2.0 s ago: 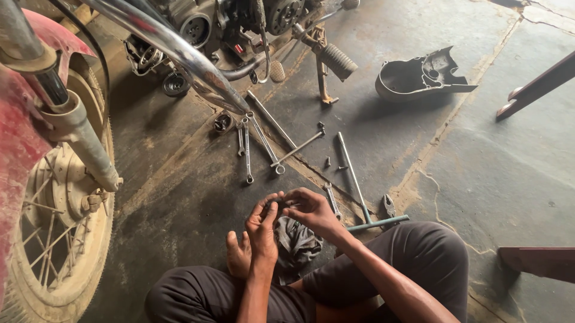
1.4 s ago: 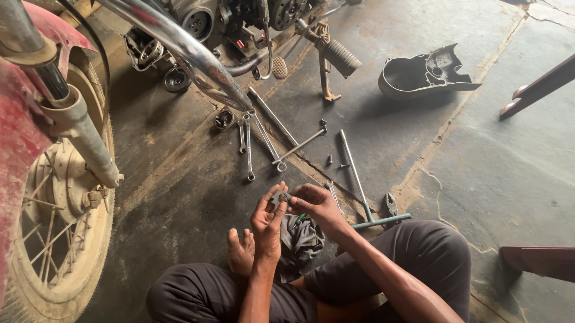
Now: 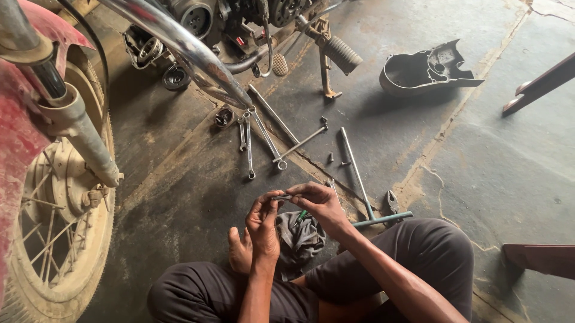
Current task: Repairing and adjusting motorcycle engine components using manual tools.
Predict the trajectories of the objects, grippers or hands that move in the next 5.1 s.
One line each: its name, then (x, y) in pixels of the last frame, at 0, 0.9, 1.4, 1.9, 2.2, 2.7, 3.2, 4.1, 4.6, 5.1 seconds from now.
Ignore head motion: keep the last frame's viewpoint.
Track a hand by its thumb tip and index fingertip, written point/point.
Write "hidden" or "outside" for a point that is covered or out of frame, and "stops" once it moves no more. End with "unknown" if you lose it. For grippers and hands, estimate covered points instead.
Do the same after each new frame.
small dark flange gasket: (281, 197) (279, 200) (281, 196) (278, 196) (272, 189) (271, 189) (272, 199) (299, 160) (297, 166) (310, 140)
short steel bolt: (346, 163) (346, 163) (346, 163) (346, 163) (339, 160) (331, 155) (323, 150) hidden hidden hidden
left hand: (276, 200)/(277, 194) (266, 200)/(265, 198) (266, 199)/(267, 201) (273, 203)/(269, 200) (266, 200)/(263, 197) (264, 199)/(262, 197) (259, 203)/(259, 197) (208, 137)/(207, 132) outside outside
right hand: (296, 201)/(291, 191) (291, 204)/(283, 201) (294, 197)/(288, 192) (294, 195)/(291, 191) (337, 164)/(339, 160) (330, 161)/(329, 153) (323, 159)/(324, 154) (304, 160)/(300, 167) (304, 168)/(303, 169) (315, 145)/(312, 146)

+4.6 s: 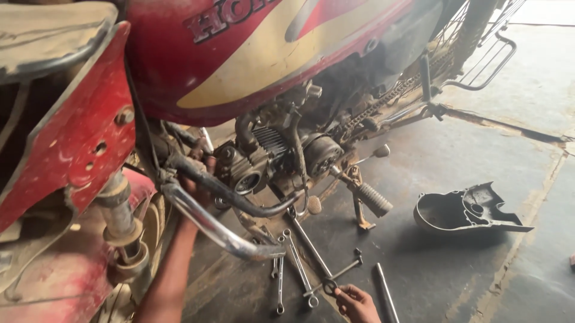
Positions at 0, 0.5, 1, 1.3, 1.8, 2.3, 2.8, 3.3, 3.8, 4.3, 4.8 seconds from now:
small dark flange gasket: (330, 287) (343, 260) (289, 140) (280, 137) (278, 137) (275, 118) (275, 112) hidden hidden hidden hidden
left hand: (210, 161)/(203, 148) (230, 125)/(232, 112) (238, 123)/(241, 114) (241, 117)/(245, 112) (248, 115)/(251, 106) (249, 115)/(252, 111) (249, 116)/(253, 112) (249, 112)/(255, 111) (251, 108)/(256, 112) (255, 111)/(259, 106) (256, 112)/(258, 106)
right hand: (337, 291)/(336, 291) (349, 267)/(345, 266) (279, 134)/(279, 133) (273, 131)/(277, 127) (273, 132)/(277, 130) (268, 116)/(274, 115) (266, 114)/(272, 117) (261, 110)/(267, 115) (263, 115)/(268, 117) (273, 128)/(272, 126) (285, 156)/(282, 142)

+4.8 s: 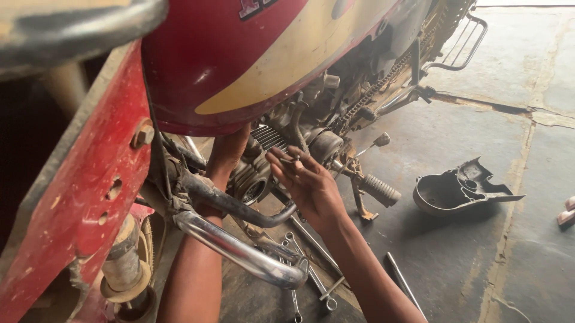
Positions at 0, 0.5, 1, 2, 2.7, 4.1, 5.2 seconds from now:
short steel bolt: (289, 161) (290, 162) hidden hidden (281, 175) hidden (268, 122)
left hand: (249, 114)/(249, 105) (249, 113)/(249, 105) (250, 113)/(249, 104) (249, 110)/(248, 100) (252, 111)/(253, 101) (254, 119)/(260, 124) (254, 126)/(256, 124)
right hand: (297, 163)/(287, 146) (294, 162)/(278, 164) (315, 251)/(312, 262) (368, 285)/(363, 282) (289, 180)/(279, 170) (261, 124)/(266, 127) (261, 130)/(268, 127)

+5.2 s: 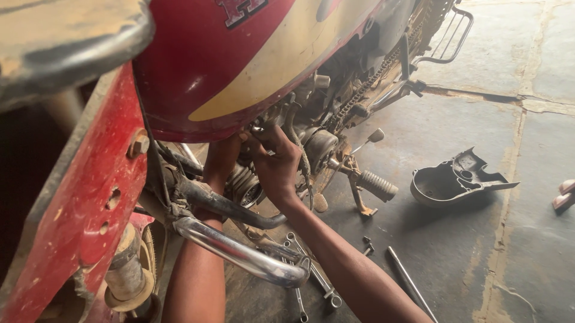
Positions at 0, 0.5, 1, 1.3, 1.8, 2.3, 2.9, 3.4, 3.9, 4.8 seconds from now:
left hand: (243, 133)/(246, 130) (239, 124)/(246, 122) (240, 126)/(246, 126) (241, 126)/(247, 126) (241, 125)/(247, 122) (243, 124)/(248, 127) (241, 118)/(247, 131) (237, 118)/(245, 124) (235, 117)/(243, 123) (234, 117)/(241, 112)
right hand: (249, 137)/(255, 134) (243, 131)/(256, 131) (243, 130)/(256, 130) (247, 129)/(260, 128) (248, 130)/(266, 122) (249, 129)/(261, 124) (249, 124)/(247, 131) (249, 124)/(260, 128) (249, 124)/(273, 109) (251, 124)/(268, 116)

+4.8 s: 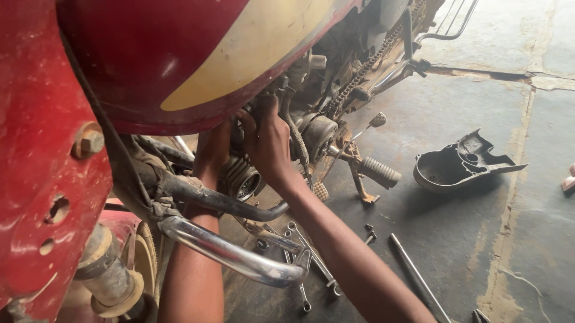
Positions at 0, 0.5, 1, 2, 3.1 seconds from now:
left hand: (226, 106)/(234, 101) (229, 105)/(236, 106) (227, 103)/(238, 109) (231, 109)/(238, 117) (224, 106)/(226, 98)
right hand: (243, 113)/(261, 103) (241, 111)/(256, 117) (244, 111)/(246, 118) (242, 114)/(241, 124) (264, 119)/(257, 119)

